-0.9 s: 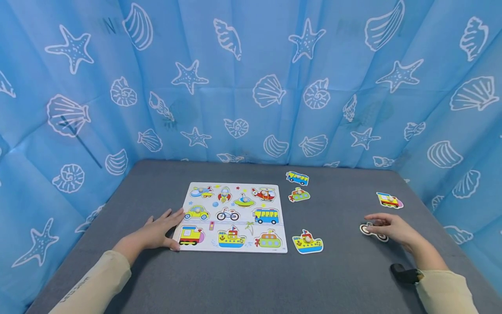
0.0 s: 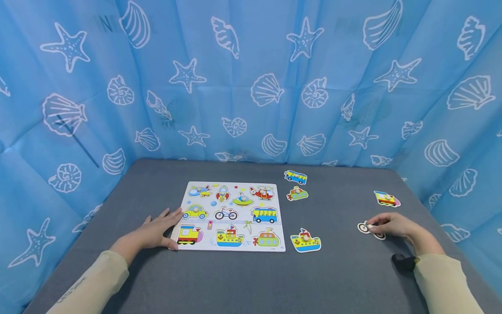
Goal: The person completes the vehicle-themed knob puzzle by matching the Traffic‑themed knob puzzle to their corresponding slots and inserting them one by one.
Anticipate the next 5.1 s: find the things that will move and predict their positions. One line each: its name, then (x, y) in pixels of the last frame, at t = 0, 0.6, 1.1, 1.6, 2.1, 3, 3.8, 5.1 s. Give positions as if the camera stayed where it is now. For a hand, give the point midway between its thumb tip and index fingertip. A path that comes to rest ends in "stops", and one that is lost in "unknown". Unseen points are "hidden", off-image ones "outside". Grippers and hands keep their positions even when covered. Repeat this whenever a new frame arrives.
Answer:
bicycle puzzle piece: (371, 229) (371, 231) (368, 228) (357, 222) (346, 218) (325, 218) (302, 216) (266, 212)
right hand: (374, 226) (375, 227) (371, 225) (359, 219) (348, 217) (326, 217) (303, 215) (269, 211)

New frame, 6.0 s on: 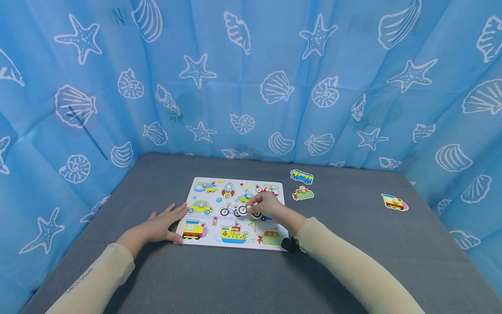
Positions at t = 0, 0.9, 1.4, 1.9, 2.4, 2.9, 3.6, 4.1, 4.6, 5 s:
bicycle puzzle piece: (249, 210) (232, 211) stops
right hand: (252, 209) (235, 211) (232, 210) (239, 204) (270, 186) (297, 175) (308, 174) (308, 175) (310, 176) (314, 177)

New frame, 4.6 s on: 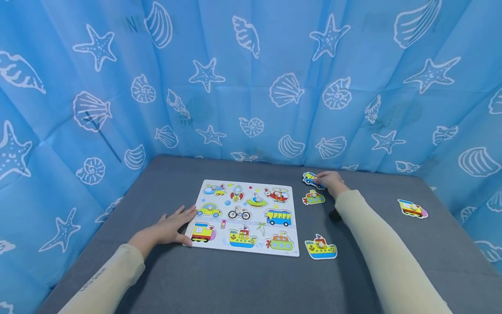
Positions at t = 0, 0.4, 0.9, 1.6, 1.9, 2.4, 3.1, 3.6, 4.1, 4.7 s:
blue bus puzzle piece: (314, 181) (318, 182) (316, 189) (310, 195) (304, 196) (296, 200) (284, 210) (279, 216) stops
right hand: (321, 179) (325, 181) (322, 186) (315, 192) (308, 193) (298, 197) (288, 209) (282, 214) (281, 216) (298, 205)

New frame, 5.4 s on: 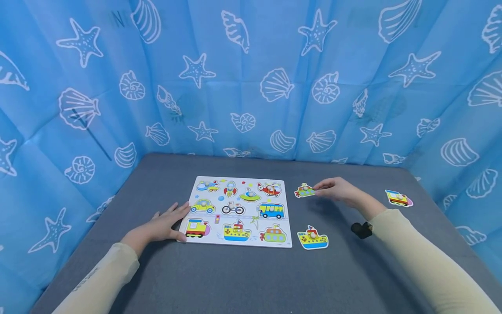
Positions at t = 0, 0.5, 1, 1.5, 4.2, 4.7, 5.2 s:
yellow and red train puzzle piece: (398, 199) (398, 199) (398, 199) hidden hidden hidden (372, 203)
right hand: (318, 191) (337, 195) (356, 199) (371, 197) unknown

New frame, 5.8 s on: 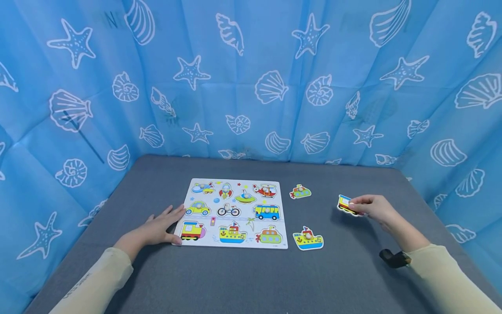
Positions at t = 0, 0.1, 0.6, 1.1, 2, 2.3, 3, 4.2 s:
yellow and red train puzzle piece: (351, 206) (348, 207) (334, 209) (322, 213) (300, 217) (293, 218) (268, 224) (232, 230)
right hand: (354, 205) (351, 206) (336, 208) (324, 213) (302, 218) (293, 219) (270, 224) (232, 230)

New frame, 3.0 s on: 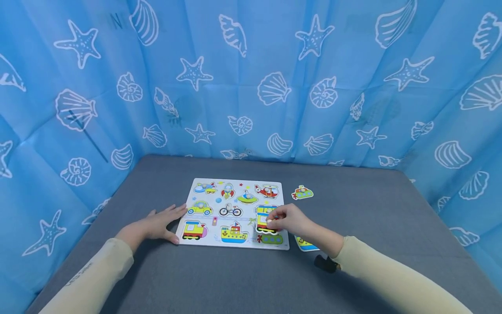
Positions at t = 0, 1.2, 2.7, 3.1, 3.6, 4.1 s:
yellow and red train puzzle piece: (270, 224) (234, 230) (196, 230) stops
right hand: (271, 224) (234, 231) (203, 233) (196, 232) (199, 225) (227, 215)

